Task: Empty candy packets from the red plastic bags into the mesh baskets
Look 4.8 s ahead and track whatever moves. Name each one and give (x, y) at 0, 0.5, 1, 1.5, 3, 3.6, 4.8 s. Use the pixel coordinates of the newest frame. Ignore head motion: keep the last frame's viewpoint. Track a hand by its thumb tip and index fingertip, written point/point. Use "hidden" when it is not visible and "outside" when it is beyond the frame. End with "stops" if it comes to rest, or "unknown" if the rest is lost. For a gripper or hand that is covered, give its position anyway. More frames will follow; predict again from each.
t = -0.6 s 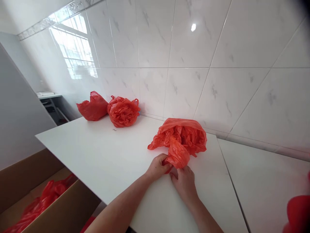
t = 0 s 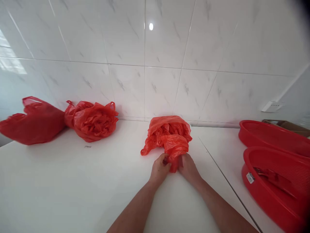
red plastic bag: (175, 149) (165, 147) (179, 152) (165, 160) (190, 174) (189, 186) (184, 174)
left hand: (169, 165)/(170, 156) (152, 151)/(154, 152) (163, 164)/(162, 166) (158, 171)/(153, 171) (213, 204)/(220, 211) (179, 200)/(184, 202) (174, 172)/(179, 161)
right hand: (177, 162)/(176, 153) (189, 156)/(186, 156) (208, 152)/(212, 142) (208, 153)/(214, 146) (205, 180)/(211, 187) (223, 206)/(215, 204) (196, 174)/(188, 153)

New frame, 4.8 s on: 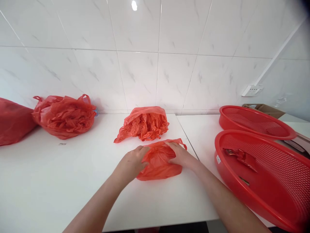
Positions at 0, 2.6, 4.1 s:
dark red and white candy packet: hidden (236, 136) (153, 163)
left hand: (144, 162)/(152, 151) (139, 195)/(138, 177) (133, 197)/(137, 180)
right hand: (170, 161)/(165, 142) (232, 139)/(231, 137) unknown

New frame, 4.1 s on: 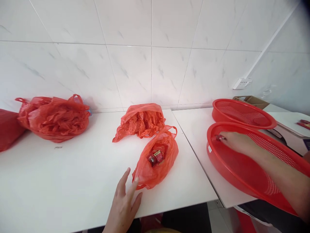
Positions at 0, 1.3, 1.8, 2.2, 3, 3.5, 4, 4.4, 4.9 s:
red plastic bag: (156, 161) (155, 152) (151, 148) stops
dark red and white candy packet: (153, 160) (155, 159) (149, 151) (140, 147) stops
red candy packet with gold ends: (159, 155) hidden hidden (151, 147) (145, 146) stops
left hand: (136, 192)/(139, 177) (151, 163)/(154, 157) (150, 156)/(150, 145) (140, 150)/(143, 141) (144, 148)/(143, 152) (144, 147)/(145, 150) stops

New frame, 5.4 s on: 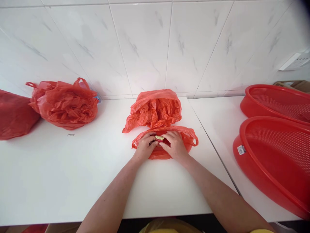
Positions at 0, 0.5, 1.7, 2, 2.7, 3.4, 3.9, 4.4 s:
red candy packet with gold ends: (160, 140) (160, 141) (161, 141) (164, 142) (166, 141) (166, 141) (165, 142) (162, 145)
left hand: (157, 142)/(160, 141) (156, 141)/(160, 142) (158, 144)/(160, 146) (159, 145)/(161, 145) (158, 144)/(160, 145) (154, 144)/(158, 136) stops
right hand: (162, 142)/(161, 139) (162, 142)/(163, 145) (165, 138)/(164, 142) (162, 140)/(163, 144) (163, 140)/(167, 145) (169, 135)/(173, 143) (168, 136)/(170, 143) (162, 141)/(164, 139)

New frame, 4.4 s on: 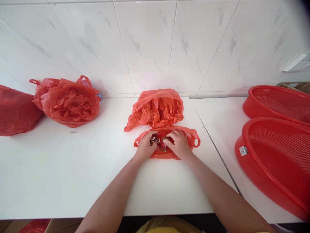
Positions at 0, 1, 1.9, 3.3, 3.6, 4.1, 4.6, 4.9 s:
red plastic bag: (166, 143) (166, 144) (168, 148) (190, 185) (183, 179) (174, 155) (170, 160) (170, 160)
left hand: (154, 143)/(158, 133) (155, 139)/(158, 132) (139, 135)/(134, 126) (183, 154)/(189, 148) (171, 142)/(172, 146) (162, 126)/(161, 129) (160, 146)/(163, 147) (157, 151)/(160, 154)
right hand: (164, 140)/(166, 139) (169, 135)/(167, 135) (201, 132)/(203, 139) (188, 130)/(185, 148) (183, 135)/(170, 140) (186, 122)/(162, 129) (172, 142)/(163, 139) (173, 141)/(169, 140)

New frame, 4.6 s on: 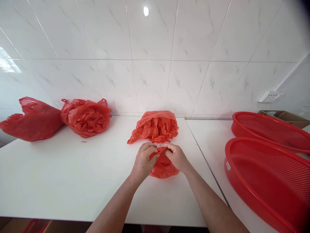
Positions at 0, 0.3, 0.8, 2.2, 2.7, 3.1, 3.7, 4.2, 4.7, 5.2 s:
red plastic bag: (163, 164) (163, 164) (161, 164) (162, 154) (161, 152) (161, 152) (160, 154) stops
left hand: (156, 154)/(159, 155) (154, 158)/(156, 160) (149, 165)/(151, 166) (156, 153)/(153, 141) (160, 155)/(154, 143) (154, 150)/(155, 147) (155, 151)/(156, 148) (155, 151)/(158, 150) (155, 151)/(158, 150) (159, 154)/(160, 154)
right hand: (165, 150)/(159, 147) (166, 150)/(163, 149) (170, 152)/(169, 147) (169, 152)/(168, 145) (169, 153)/(166, 149) (171, 153)/(168, 151) (162, 161)/(163, 146) (165, 156)/(159, 152) (162, 160)/(158, 157) (169, 154)/(166, 153)

